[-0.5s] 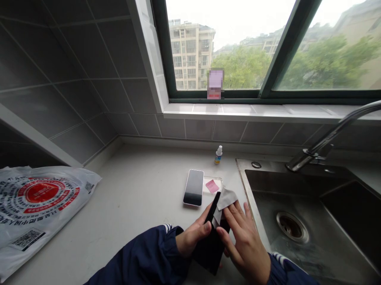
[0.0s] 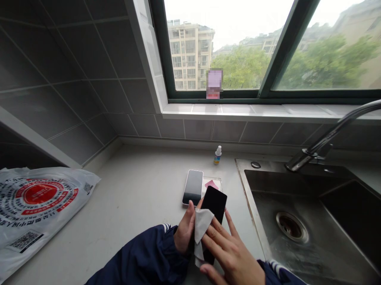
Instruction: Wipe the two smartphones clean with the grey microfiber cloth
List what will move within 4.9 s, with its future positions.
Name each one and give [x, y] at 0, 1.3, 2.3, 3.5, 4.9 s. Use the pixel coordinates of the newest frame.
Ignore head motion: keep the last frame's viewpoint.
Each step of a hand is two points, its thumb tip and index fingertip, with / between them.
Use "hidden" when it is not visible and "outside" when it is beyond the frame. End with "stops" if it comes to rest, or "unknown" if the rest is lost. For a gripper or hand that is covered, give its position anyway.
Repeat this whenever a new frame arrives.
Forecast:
black smartphone: [211, 222] [204, 220] [209, 237] [209, 221] [210, 238]
grey microfiber cloth: [201, 227] [213, 212] [218, 205] [201, 225] [221, 205]
left hand: [192, 199]/[216, 197] [190, 195]/[209, 190] [203, 208]/[222, 201] [189, 201]/[212, 195] [204, 218]/[222, 203]
right hand: [203, 268]/[196, 232] [216, 238]/[210, 212] [215, 233]/[214, 207] [206, 255]/[196, 231] [217, 233]/[216, 208]

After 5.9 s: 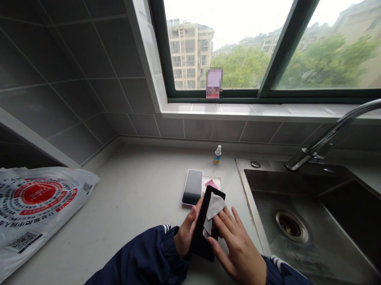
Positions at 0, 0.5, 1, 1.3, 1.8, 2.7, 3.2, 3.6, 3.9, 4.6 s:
black smartphone: [207, 223] [200, 211] [203, 215] [199, 210] [196, 207] [197, 206] [199, 206] [205, 208] [212, 199] [215, 193]
grey microfiber cloth: [213, 210] [200, 229] [193, 236] [194, 235] [205, 226] [225, 239] [222, 250] [220, 260] [226, 246] [230, 228]
left hand: [194, 204]/[211, 193] [183, 194]/[202, 187] [181, 195]/[201, 189] [178, 192]/[198, 188] [179, 190]/[201, 187] [187, 193]/[197, 185] [192, 196]/[198, 186] [197, 200]/[207, 189] [201, 203]/[205, 189] [216, 229]/[222, 255]
right hand: [213, 238]/[209, 213] [205, 257]/[197, 243] [199, 266]/[190, 247] [199, 263]/[189, 242] [215, 243]/[200, 231] [225, 221]/[221, 215] unknown

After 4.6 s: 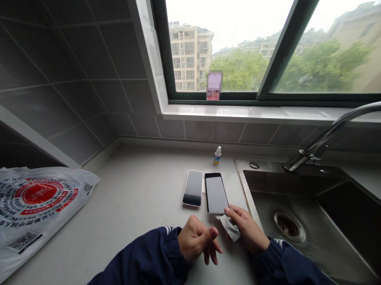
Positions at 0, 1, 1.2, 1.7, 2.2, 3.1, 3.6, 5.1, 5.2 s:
grey microfiber cloth: [230, 227] [228, 227] [230, 218] [225, 227] [225, 224] [219, 213] [203, 228] [219, 217] [223, 217]
left hand: [217, 228]/[223, 253] [210, 216]/[218, 238] [215, 217]/[221, 226] [218, 220]/[219, 218] [219, 226]/[220, 217] [204, 204]/[205, 203] [203, 208]/[203, 212] [211, 210]/[211, 206] [210, 209]/[210, 206]
right hand: [224, 207]/[224, 217] [224, 209]/[223, 204] [229, 204]/[226, 204] [226, 215]/[218, 204] [225, 213]/[218, 204] [231, 207]/[230, 201] [222, 217]/[215, 211] [237, 213]/[233, 211] [239, 211]/[237, 208]

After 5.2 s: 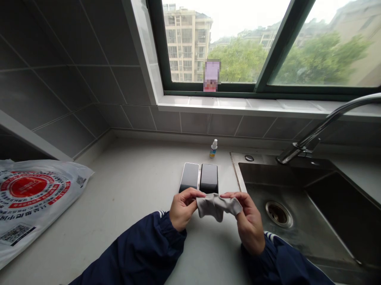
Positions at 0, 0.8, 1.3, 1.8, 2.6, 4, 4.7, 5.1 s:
white-edged smartphone: [190, 178] [190, 178] [190, 178] [190, 180] [189, 181] [195, 199] [198, 202] [197, 187]
grey microfiber cloth: [217, 206] [213, 204] [210, 211] [216, 210] [215, 211] [224, 193] [208, 182] [197, 194]
left hand: [205, 199]/[205, 197] [204, 198]/[206, 194] [204, 202]/[207, 190] [190, 185]/[180, 170] [187, 179]/[183, 180] [189, 184]/[210, 197] [194, 187]/[207, 190] [190, 188]/[203, 193]
right hand: [233, 200]/[231, 198] [235, 194]/[231, 194] [219, 209]/[219, 211] [223, 203]/[227, 210] [221, 204]/[227, 211] [233, 184]/[226, 179] [206, 212]/[203, 188] [199, 249]/[191, 210]

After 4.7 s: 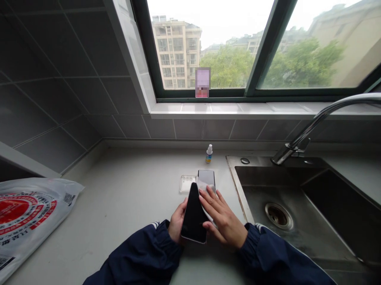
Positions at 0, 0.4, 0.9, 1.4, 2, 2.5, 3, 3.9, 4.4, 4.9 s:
white-edged smartphone: [195, 213] [194, 197] [196, 197] [194, 217] [195, 219] [196, 224] [200, 207] [193, 225] [195, 222] [196, 218]
grey microfiber cloth: [204, 191] [194, 204] [191, 212] [204, 201] [205, 211] [201, 213] [195, 205] [204, 203] [203, 212] [202, 213]
left hand: [191, 197]/[204, 199] [187, 198]/[201, 202] [186, 200]/[200, 210] [192, 202]/[206, 198] [195, 203]/[211, 203] [196, 204]/[209, 197] [191, 203]/[204, 205] [194, 202]/[209, 199] [196, 203]/[212, 201] [192, 200]/[218, 212]
right hand: [205, 224]/[200, 197] [198, 267]/[188, 223] [195, 277]/[185, 225] [198, 232]/[200, 199] [211, 219]/[202, 200] [204, 219]/[202, 195] [193, 245]/[187, 215] [202, 227]/[198, 201] [205, 220]/[204, 194] unknown

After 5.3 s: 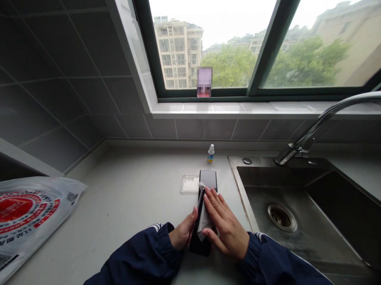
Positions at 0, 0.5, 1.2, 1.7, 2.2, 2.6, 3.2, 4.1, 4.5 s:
white-edged smartphone: [197, 222] [202, 202] [192, 201] [183, 200] [187, 198] [191, 199] [199, 206] [199, 221] [195, 198]
grey microfiber cloth: [204, 214] [197, 206] [190, 216] [198, 208] [191, 211] [194, 210] [200, 207] [203, 213] [194, 209]
left hand: [197, 205]/[214, 200] [189, 198]/[211, 208] [178, 195]/[204, 212] [174, 192]/[194, 195] [176, 193]/[199, 206] [179, 195]/[200, 207] [191, 207]/[203, 203] [200, 211]/[212, 201] [186, 196]/[207, 209]
right hand: [204, 229]/[204, 197] [196, 257]/[189, 216] [194, 263]/[180, 238] [201, 244]/[187, 223] [190, 271]/[181, 230] unknown

